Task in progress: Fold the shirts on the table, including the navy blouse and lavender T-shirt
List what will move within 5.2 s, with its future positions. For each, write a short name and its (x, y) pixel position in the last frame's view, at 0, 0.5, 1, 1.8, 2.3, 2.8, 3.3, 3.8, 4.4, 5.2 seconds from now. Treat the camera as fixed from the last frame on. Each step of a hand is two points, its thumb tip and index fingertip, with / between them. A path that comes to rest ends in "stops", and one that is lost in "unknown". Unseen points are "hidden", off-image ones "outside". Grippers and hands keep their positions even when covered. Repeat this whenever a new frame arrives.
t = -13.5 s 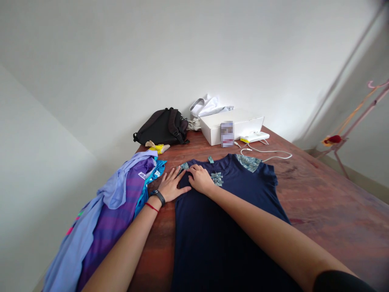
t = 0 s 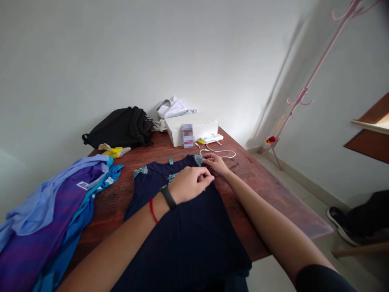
left hand: (213, 177)/(210, 183) (203, 163)/(201, 162) (200, 162)/(199, 163) (201, 162)/(200, 158) (196, 163)/(202, 156) (195, 163)/(197, 160) (194, 163)/(196, 162) (196, 156)/(198, 156) (206, 167)/(207, 162) (207, 168)/(207, 163)
right hand: (201, 159)/(203, 157) (209, 153)/(205, 154) (198, 168)/(204, 175) (190, 191)/(194, 191) (192, 182)/(198, 185) (196, 179)/(196, 164) (192, 184)/(194, 168) (200, 162)/(197, 162) (195, 179)/(189, 168) (198, 179)/(190, 169)

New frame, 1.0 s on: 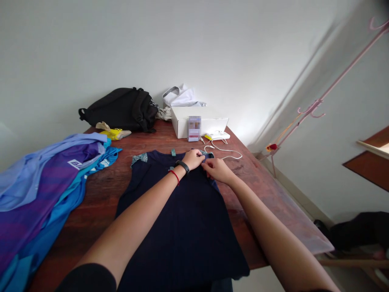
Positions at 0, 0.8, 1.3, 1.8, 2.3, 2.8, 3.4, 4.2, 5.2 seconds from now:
left hand: (203, 157)/(202, 158) (204, 158)/(204, 153) (199, 158)/(206, 152) (198, 158)/(201, 155) (197, 158)/(199, 157) (202, 151)/(203, 151) (210, 164)/(211, 159) (211, 165)/(211, 159) (205, 162)/(207, 157)
right hand: (202, 164)/(208, 172) (191, 186)/(195, 187) (194, 177)/(200, 182) (197, 175)/(199, 159) (193, 179)/(196, 162) (206, 158)/(201, 157) (196, 174)/(191, 162) (198, 175)/(191, 164) (213, 163)/(206, 164)

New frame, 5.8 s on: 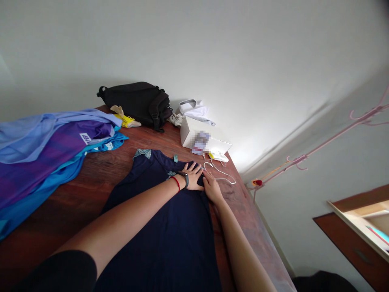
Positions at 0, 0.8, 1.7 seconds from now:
left hand: (206, 190)/(204, 169) (209, 200)/(208, 180) (207, 208)/(202, 174)

